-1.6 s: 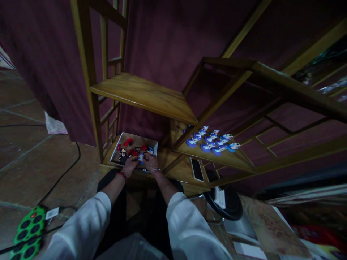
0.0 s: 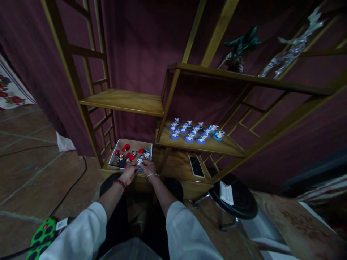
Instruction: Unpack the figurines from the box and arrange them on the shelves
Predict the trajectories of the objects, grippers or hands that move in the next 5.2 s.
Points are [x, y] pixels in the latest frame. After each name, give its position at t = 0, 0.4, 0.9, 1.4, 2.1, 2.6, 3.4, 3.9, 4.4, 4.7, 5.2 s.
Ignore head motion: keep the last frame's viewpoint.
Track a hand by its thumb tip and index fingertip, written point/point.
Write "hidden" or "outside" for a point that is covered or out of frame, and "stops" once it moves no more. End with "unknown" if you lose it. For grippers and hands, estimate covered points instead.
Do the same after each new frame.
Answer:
small figurine with light blue base: [139, 164] [140, 164] [138, 166] [138, 165] [139, 169] [148, 168] [173, 172] [194, 170] [213, 165] [222, 160] [231, 151]
left hand: [140, 166]/[141, 161] [140, 168]/[140, 163] [136, 170]/[136, 164] [135, 170]/[136, 165] [136, 169]/[138, 166] [145, 171]/[146, 170] [169, 177]/[171, 173] [192, 174]/[192, 170] [211, 170]/[210, 162] [222, 166]/[219, 158] [232, 157]/[231, 150]
right hand: [140, 164]/[139, 161] [141, 164]/[140, 162] [139, 165]/[139, 162] [139, 165]/[139, 160] [139, 166]/[140, 164] [148, 166]/[147, 163] [172, 173]/[171, 166] [195, 171]/[192, 163] [215, 166]/[211, 155] [224, 162]/[220, 152] [232, 152]/[230, 143]

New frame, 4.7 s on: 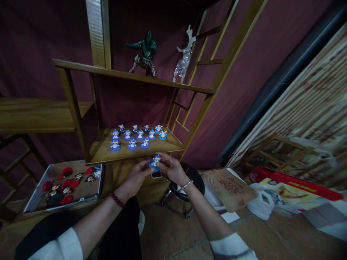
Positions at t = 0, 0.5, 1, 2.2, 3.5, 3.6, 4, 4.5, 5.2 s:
small figurine with light blue base: [156, 162] [163, 150] [161, 141] [158, 141] [158, 141] [158, 141] [158, 141] [158, 140] [156, 138]
left hand: [155, 169]/[155, 160] [164, 156]/[163, 149] [156, 156]/[161, 149] [157, 155]/[161, 149] [157, 154]/[159, 144] [157, 154]/[160, 144] [157, 154]/[159, 144] [157, 155]/[157, 145] [117, 140]/[124, 133]
right hand: [157, 164]/[155, 153] [164, 151]/[162, 143] [161, 142]/[159, 136] [159, 142]/[156, 135] [158, 142]/[156, 135] [158, 142]/[156, 135] [158, 142]/[156, 136] [159, 142]/[158, 133] [145, 124]/[143, 120]

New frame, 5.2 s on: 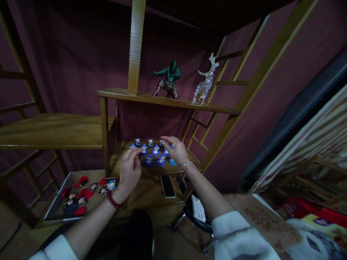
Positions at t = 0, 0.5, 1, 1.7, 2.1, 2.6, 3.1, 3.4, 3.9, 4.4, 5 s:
left hand: [137, 159]/[144, 152] [125, 160]/[121, 150] [124, 156]/[122, 147] stops
right hand: [163, 142]/[160, 138] [133, 147]/[129, 142] [132, 151]/[128, 146] [132, 150]/[127, 148] [131, 150]/[127, 148] [133, 150]/[128, 143] [145, 150]/[139, 145] [145, 151]/[140, 146] [144, 150]/[139, 148] [143, 150]/[139, 148] [143, 148]/[142, 143]

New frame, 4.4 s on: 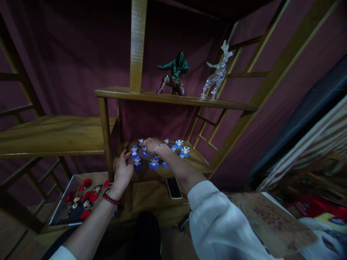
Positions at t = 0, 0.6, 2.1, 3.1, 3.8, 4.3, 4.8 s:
right hand: [147, 152]/[143, 150] [148, 150]/[146, 144] [160, 153]/[156, 150] [175, 154]/[169, 149] [173, 153]/[167, 149] [173, 153]/[167, 150] [173, 151]/[167, 146]

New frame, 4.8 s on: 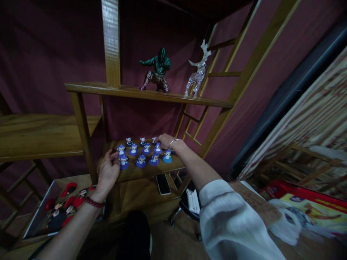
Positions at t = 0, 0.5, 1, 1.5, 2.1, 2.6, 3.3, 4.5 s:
right hand: [161, 148]/[155, 143] [166, 142]/[162, 140] [174, 145]/[170, 141] [151, 178]/[142, 174] [150, 183]/[142, 182] [149, 180]/[143, 181] [147, 176]/[142, 178] [152, 180]/[146, 181]

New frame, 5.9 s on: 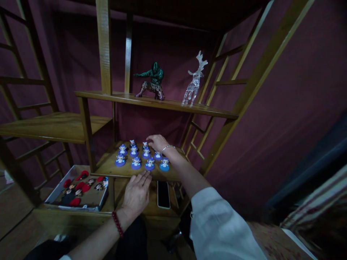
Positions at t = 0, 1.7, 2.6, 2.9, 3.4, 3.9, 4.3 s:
right hand: [150, 144]/[146, 141] [146, 146]/[143, 144] [158, 149]/[156, 147] [158, 148]/[155, 146] [158, 148]/[154, 146] [163, 147]/[159, 142] [172, 151]/[169, 145]

